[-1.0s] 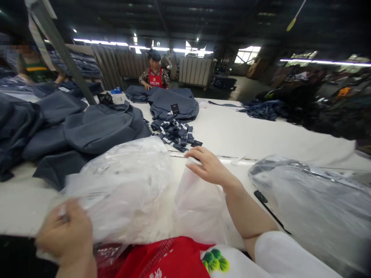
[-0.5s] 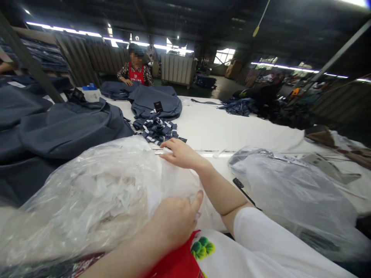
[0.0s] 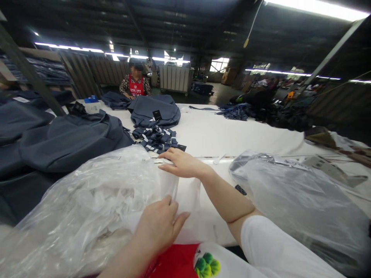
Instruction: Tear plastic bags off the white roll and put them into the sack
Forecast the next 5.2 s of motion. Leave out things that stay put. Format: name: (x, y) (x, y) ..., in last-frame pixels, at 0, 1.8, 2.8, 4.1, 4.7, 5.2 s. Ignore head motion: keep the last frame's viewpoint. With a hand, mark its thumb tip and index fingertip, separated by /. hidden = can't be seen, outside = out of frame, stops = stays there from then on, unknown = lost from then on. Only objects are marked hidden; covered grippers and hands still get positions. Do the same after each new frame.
white roll of plastic bags: (168, 184) hidden (154, 200) (161, 197) (156, 197) (156, 197)
thin translucent plastic bag: (180, 205) hidden (101, 203) hidden hidden hidden
thin translucent plastic bag: hidden hidden hidden (157, 213) (170, 200) (167, 200)

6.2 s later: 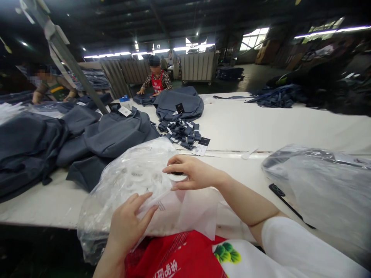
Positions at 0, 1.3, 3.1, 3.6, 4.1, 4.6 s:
white roll of plastic bags: (177, 190) (183, 180) (181, 181) (178, 197) (180, 194) (185, 174)
thin translucent plastic bag: (177, 212) (148, 217) hidden (149, 183) (146, 193) hidden
left hand: (153, 206)/(151, 198) (99, 235)/(102, 224) unknown
right hand: (174, 192)/(164, 174) (177, 167)/(176, 154) (174, 174)/(172, 161) (172, 189)/(165, 173) (173, 184)/(166, 170) (176, 173)/(173, 154)

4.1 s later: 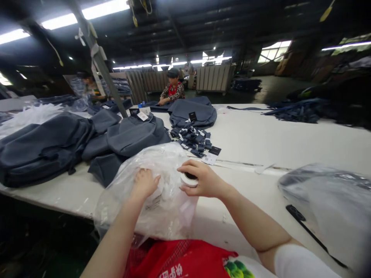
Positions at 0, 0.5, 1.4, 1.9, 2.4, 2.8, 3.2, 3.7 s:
white roll of plastic bags: (189, 196) (195, 178) (195, 179) (195, 179) (189, 191) (185, 190) (189, 187) (187, 185)
thin translucent plastic bag: hidden (186, 187) (201, 186) (181, 191) (166, 207) (168, 224) (157, 221) (155, 206)
left hand: (158, 175)/(151, 172) (189, 185)/(185, 191) (173, 178)/(167, 189) (135, 189)/(132, 191) (121, 194)/(131, 195) (153, 198)/(150, 191) (151, 202)/(148, 211) (149, 194)/(137, 171)
right hand: (183, 186)/(177, 172) (187, 176)/(184, 158) (235, 166)/(237, 174) (256, 162)/(256, 166) (188, 195)/(177, 171) (181, 193)/(174, 170) (184, 179)/(181, 163) (179, 176)/(179, 160)

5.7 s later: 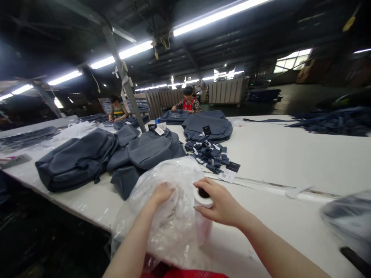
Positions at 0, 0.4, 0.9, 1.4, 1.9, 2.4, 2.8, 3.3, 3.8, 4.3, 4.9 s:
white roll of plastic bags: (203, 216) (205, 213) (208, 211) (208, 211) (208, 211) (208, 211) (199, 226) (203, 218) (212, 210) (203, 205) (202, 208)
thin translucent plastic bag: hidden (189, 213) (209, 225) (215, 216) (213, 222) (183, 242) (182, 245) (192, 249) (169, 234) (214, 242) (173, 221)
right hand: (198, 207)/(193, 187) (196, 212)/(193, 186) (213, 223)/(222, 223) (247, 192)/(251, 202) (307, 178)/(307, 182) (246, 199)/(247, 171) (195, 232)/(185, 203) (194, 217)/(188, 195) (207, 188)/(205, 177) (193, 191)/(193, 178) (198, 199)/(190, 180)

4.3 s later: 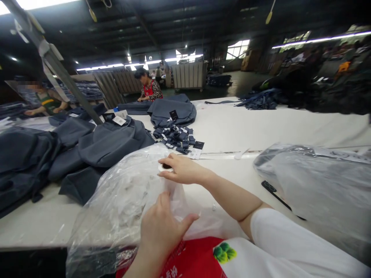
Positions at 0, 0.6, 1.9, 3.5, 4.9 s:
white roll of plastic bags: (169, 185) (168, 189) (168, 185) (176, 185) (175, 178)
thin translucent plastic bag: (183, 212) (141, 210) (158, 233) (167, 192) hidden
left hand: (189, 212)/(171, 196) (125, 193)/(117, 190) (141, 220)/(145, 212) (171, 190)/(170, 195) unknown
right hand: (158, 176)/(159, 163) (165, 181)/(155, 166) (163, 180)/(160, 161) (177, 192)/(162, 163) (227, 151)/(224, 146)

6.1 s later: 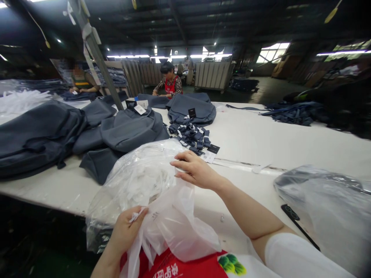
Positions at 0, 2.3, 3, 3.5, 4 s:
white roll of plastic bags: (183, 190) (181, 182) (178, 182) (179, 178) (179, 187)
thin translucent plastic bag: (177, 224) (153, 210) (157, 201) (142, 210) (143, 199)
left hand: (146, 210)/(147, 219) (144, 177)/(142, 175) (141, 187)/(143, 191) (117, 216)/(121, 215) (123, 204)/(121, 194)
right hand: (176, 175)/(171, 165) (176, 166)/(171, 159) (169, 167)/(168, 158) (174, 159)/(173, 153) (172, 165)/(170, 158)

